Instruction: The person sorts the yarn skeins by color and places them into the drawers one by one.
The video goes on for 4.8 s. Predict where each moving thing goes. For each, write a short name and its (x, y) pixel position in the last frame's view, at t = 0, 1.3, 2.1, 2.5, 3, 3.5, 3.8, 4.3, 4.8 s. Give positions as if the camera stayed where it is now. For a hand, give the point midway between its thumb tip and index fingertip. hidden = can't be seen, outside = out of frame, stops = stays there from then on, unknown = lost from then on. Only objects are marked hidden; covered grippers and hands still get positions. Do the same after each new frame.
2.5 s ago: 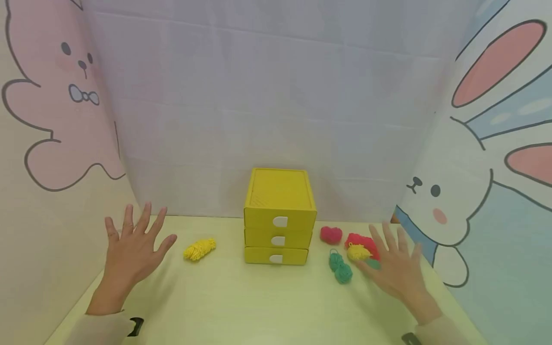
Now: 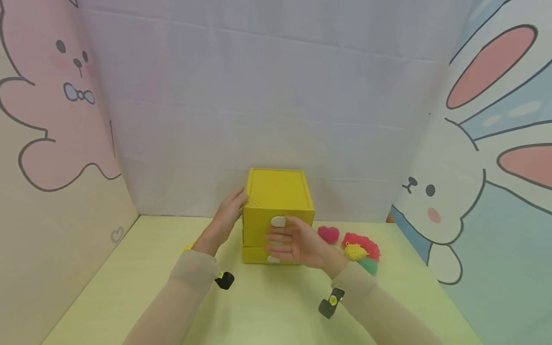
yellow top drawer with white tab: (278, 219) (278, 222) (279, 229) (280, 233) (280, 238) (280, 243) stops
right hand: (274, 224) (273, 225) (274, 238) (274, 244) (274, 252) (274, 260) (274, 262) (304, 275) (334, 262)

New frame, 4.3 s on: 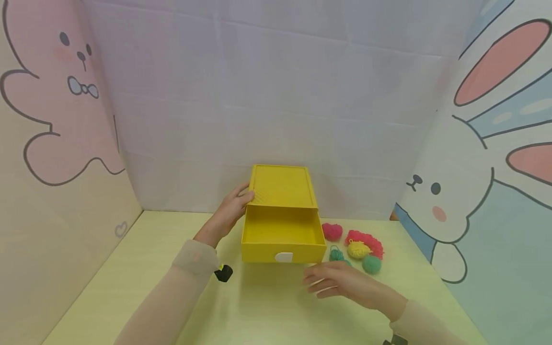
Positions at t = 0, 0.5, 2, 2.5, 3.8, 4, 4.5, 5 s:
green bow-shaped yarn skein: (339, 259) (339, 259) (344, 256) (347, 226) (264, 227) (263, 228) stops
right hand: (307, 273) (338, 260) (340, 255) (341, 226) (259, 227) (257, 228) (257, 230) (277, 219)

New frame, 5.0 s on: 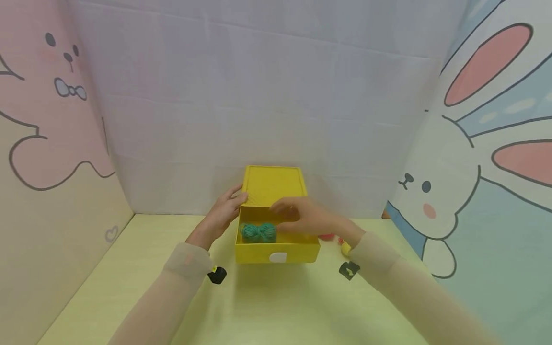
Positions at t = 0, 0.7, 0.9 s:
right hand: (272, 220) (321, 218) (333, 223)

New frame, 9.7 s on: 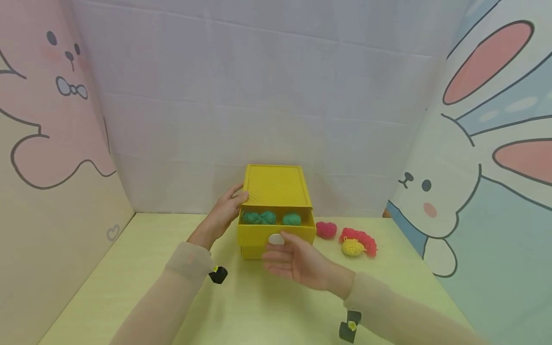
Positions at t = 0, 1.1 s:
yellow top drawer with white tab: (276, 229) (276, 217)
right hand: (271, 239) (271, 220)

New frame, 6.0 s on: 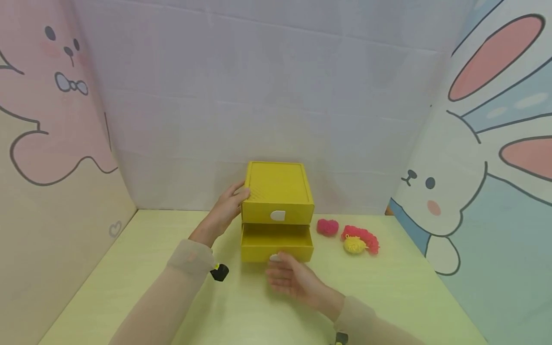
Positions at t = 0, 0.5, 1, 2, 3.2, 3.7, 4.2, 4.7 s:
right hand: (272, 258) (271, 268) (271, 274) (326, 279) (362, 231) (358, 237) (364, 235) (360, 226)

